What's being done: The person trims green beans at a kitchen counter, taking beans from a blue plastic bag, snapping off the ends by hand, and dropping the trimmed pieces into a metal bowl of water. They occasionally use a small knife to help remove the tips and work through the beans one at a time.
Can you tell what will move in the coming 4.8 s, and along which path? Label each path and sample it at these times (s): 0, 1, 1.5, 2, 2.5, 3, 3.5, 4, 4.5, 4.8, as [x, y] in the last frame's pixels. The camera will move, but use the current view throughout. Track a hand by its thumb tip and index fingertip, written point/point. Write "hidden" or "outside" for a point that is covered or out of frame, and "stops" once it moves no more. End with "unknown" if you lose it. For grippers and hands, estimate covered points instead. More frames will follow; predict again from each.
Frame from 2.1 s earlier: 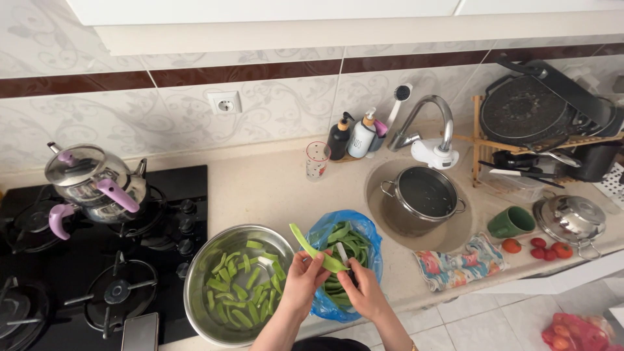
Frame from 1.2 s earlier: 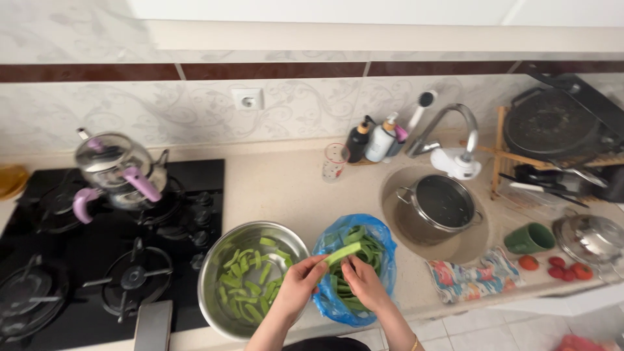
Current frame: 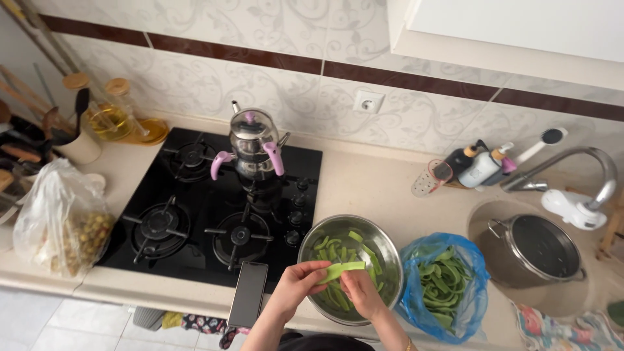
small kitchen knife: hidden [347, 254] [342, 268] [355, 266] [397, 273] [439, 278] [483, 283] [476, 289] [468, 295] [451, 278]
short flat green bean: hidden hidden hidden hidden hidden hidden [457, 272] [465, 282] [445, 266] [436, 267]
left hand: [322, 273]/[329, 266] [333, 277]/[338, 273] [334, 269]/[339, 260] [333, 270]/[331, 259] [380, 275]/[381, 266] [417, 279]/[423, 277] [450, 281]/[450, 276] [458, 282]/[463, 284] [441, 272]/[441, 266] [441, 267]/[436, 260]
right hand: [344, 273]/[347, 294] [325, 294]/[343, 270] [335, 275]/[336, 278] [343, 270]/[347, 296] [386, 276]/[389, 287] [412, 295]/[420, 283] [458, 278]/[465, 272] [472, 287]/[470, 298] [472, 278]/[466, 299] [458, 279]/[447, 295]

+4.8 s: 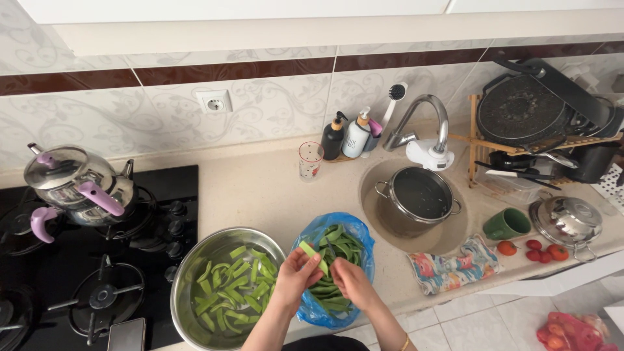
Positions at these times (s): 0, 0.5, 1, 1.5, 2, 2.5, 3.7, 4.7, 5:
small kitchen knife: [333, 261] [331, 260] [337, 256] [338, 253] [333, 265] [319, 264] [221, 284] [330, 264] [354, 264]
short flat green bean: [314, 256] [313, 257] [323, 262] [328, 270] [327, 267] [324, 268] [220, 285] hidden hidden
left hand: [316, 256]/[315, 248] [317, 258]/[312, 257] [314, 267]/[318, 259] [319, 276]/[324, 268] [318, 273]/[323, 264] [312, 267]/[314, 252] [209, 287]/[214, 284] [297, 275]/[303, 268] [327, 273]/[329, 263]
right hand: [339, 260]/[334, 278] [331, 270]/[332, 272] [318, 277]/[330, 272] [307, 300]/[332, 262] [308, 292]/[327, 262] [318, 287]/[322, 284] [220, 291]/[234, 306] [323, 280]/[324, 269] [345, 277]/[348, 268]

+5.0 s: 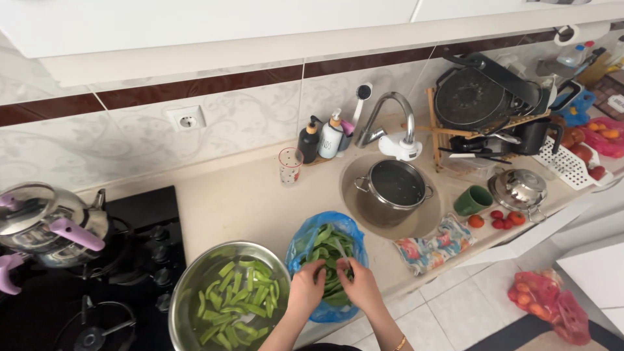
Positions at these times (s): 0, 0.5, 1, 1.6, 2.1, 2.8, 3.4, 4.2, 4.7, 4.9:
small kitchen knife: [346, 260] [363, 245] [365, 242] [348, 250] [347, 260] [356, 260] [351, 274] [350, 280] [348, 275] [345, 269]
long curved green bean: hidden [333, 235] [345, 240] [334, 257] [315, 242] [337, 245] [338, 252] [327, 260] [327, 261] [320, 261]
left hand: [322, 274]/[322, 264] [320, 250]/[319, 237] [340, 254]/[335, 243] [328, 270]/[326, 260] [315, 263]/[309, 243] [336, 271]/[331, 263] [332, 281]/[327, 274] [313, 278]/[310, 269] [311, 279]/[306, 273] [309, 280]/[300, 277]
right hand: [340, 274]/[341, 265] [354, 254]/[355, 243] [356, 245]/[359, 240] [347, 255]/[358, 257] [346, 246]/[343, 270] [344, 259]/[338, 256] [343, 260]/[351, 279] [340, 256]/[342, 276] [349, 250]/[336, 268] [342, 258]/[338, 260]

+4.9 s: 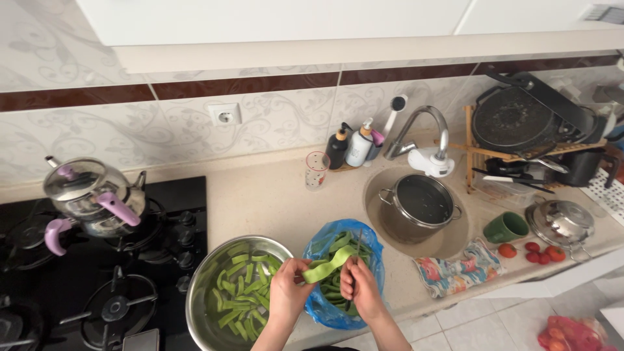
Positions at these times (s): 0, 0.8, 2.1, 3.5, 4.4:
small kitchen knife: [354, 278] [295, 254] [284, 256] hidden hidden
long curved green bean: [330, 265] [271, 287] [267, 277] [280, 265] [285, 263]
left hand: [315, 281]/[307, 276] [258, 308]/[247, 309] [264, 288]/[261, 274] [274, 275]/[272, 262] [278, 293]/[270, 263]
right hand: [352, 266]/[348, 268] [285, 278]/[278, 263] [272, 282]/[273, 271] [281, 276]/[278, 273] [283, 279]/[284, 263]

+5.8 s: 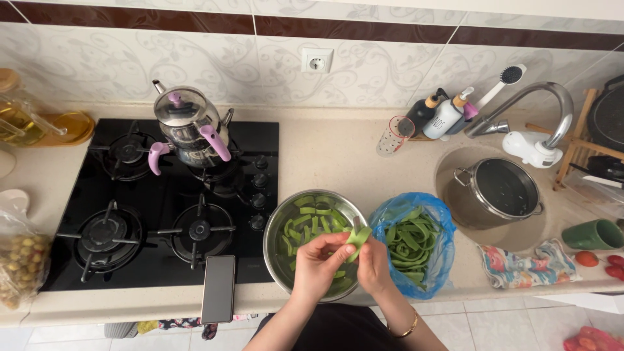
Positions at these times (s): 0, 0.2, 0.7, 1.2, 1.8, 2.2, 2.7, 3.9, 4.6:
small kitchen knife: [357, 226] [353, 232] [356, 236] [361, 252] [368, 274] [360, 266] [372, 258] [343, 261] [345, 259]
long curved green bean: [357, 240] [358, 242] [359, 242] [350, 252] [342, 260] [346, 260] [327, 247] stops
left hand: [352, 250]/[350, 238] [349, 248]/[349, 238] [349, 254]/[351, 234] [324, 232]/[333, 214] [322, 250]/[345, 255] [325, 244]/[336, 267] [303, 233]/[321, 247] [324, 261]/[321, 247] [325, 260]/[320, 248]
right hand: [364, 246]/[344, 238] [363, 246]/[348, 250] [355, 259]/[348, 255] [364, 272]/[354, 276] [376, 259]/[364, 281] [369, 279]/[352, 285] [376, 264]/[365, 281] [336, 243]/[348, 271] [338, 239]/[349, 264]

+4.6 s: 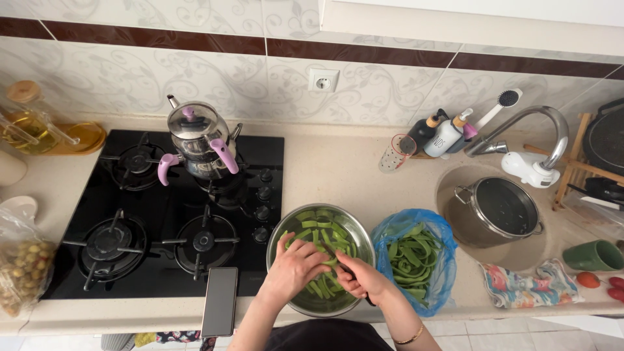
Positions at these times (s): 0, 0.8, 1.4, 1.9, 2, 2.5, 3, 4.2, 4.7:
small kitchen knife: [347, 270] [355, 246] [358, 256] [342, 271] [342, 271] [352, 257] [363, 245] [336, 257] [390, 260]
long curved green bean: [330, 255] [329, 255] [336, 249] [330, 255] [330, 255] [328, 257] [336, 258] [318, 261] hidden
left hand: [329, 270]/[323, 259] [333, 263]/[332, 265] [327, 262]/[323, 264] [326, 260]/[320, 254] [327, 260]/[319, 255] [330, 264]/[331, 268] [330, 278]/[320, 275] [314, 272]/[306, 268] [359, 271]/[361, 254]
right hand: [341, 250]/[351, 276] [339, 251]/[338, 255] [358, 236]/[342, 238] [336, 249]/[339, 274] [336, 249]/[339, 273] [333, 255]/[332, 256] [347, 245]/[348, 250] [325, 254]/[327, 279] [378, 259]/[383, 257]

